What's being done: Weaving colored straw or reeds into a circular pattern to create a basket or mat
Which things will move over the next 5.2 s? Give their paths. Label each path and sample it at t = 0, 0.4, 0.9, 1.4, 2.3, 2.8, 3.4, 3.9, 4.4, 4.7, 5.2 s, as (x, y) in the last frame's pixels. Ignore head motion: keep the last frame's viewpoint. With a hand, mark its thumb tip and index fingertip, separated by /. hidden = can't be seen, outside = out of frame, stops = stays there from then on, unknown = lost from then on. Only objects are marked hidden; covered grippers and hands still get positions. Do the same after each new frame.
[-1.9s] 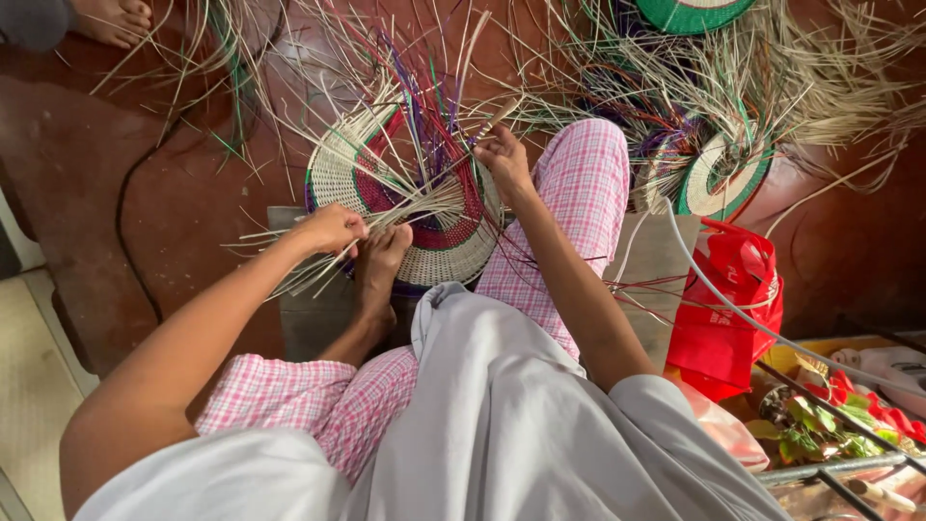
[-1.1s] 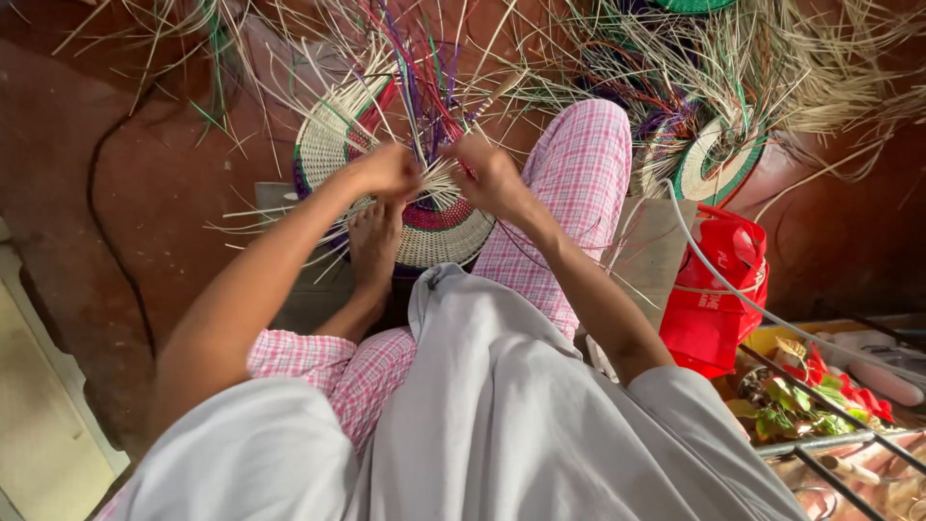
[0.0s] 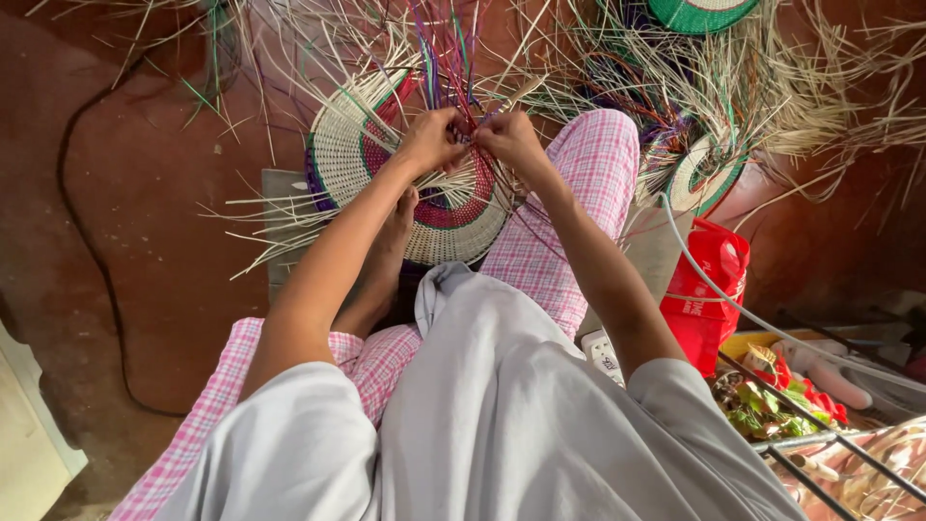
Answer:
left hand: (469, 154)/(470, 141) (471, 141)/(469, 136) (471, 147)/(466, 138) (471, 141)/(469, 141) (475, 151)/(464, 138) (474, 139)/(475, 137) (480, 140)/(476, 132) (474, 134)/(475, 141) stops
right hand: (477, 140)/(475, 145) (473, 156)/(473, 153) (471, 141)/(470, 134) (465, 106)/(469, 118) (473, 163)/(489, 158) (472, 125)/(477, 127) (475, 129)/(479, 135) (479, 121)/(482, 130) (479, 120)/(483, 125) (477, 122)/(478, 124) (471, 138)/(477, 138)

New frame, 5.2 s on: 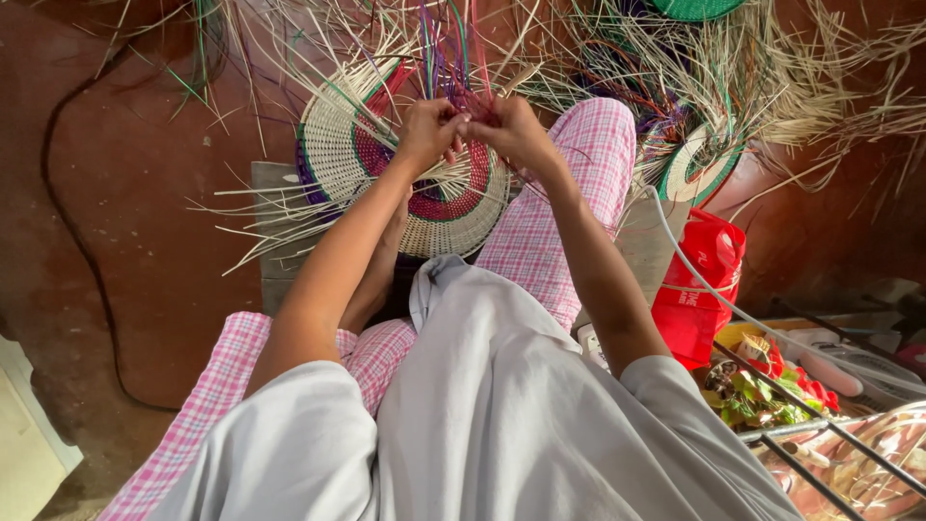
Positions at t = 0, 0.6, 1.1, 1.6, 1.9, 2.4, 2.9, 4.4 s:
round woven straw piece with loose colored strands: (402, 162) (403, 163) (400, 162) (402, 163) (401, 164) (401, 162) (401, 160) (421, 153)
left hand: (468, 120)/(465, 129) (473, 127)/(466, 113) (471, 124)/(466, 118) (473, 119)/(469, 129) (473, 127)/(466, 115) (478, 118)/(467, 116) (479, 119)/(463, 103) unknown
right hand: (467, 125)/(473, 125) (470, 112)/(465, 114) (475, 117)/(480, 118) (474, 115)/(482, 121) (487, 131)/(490, 136) (475, 119)/(484, 128) (480, 106)/(489, 118) (614, 221)/(638, 252)

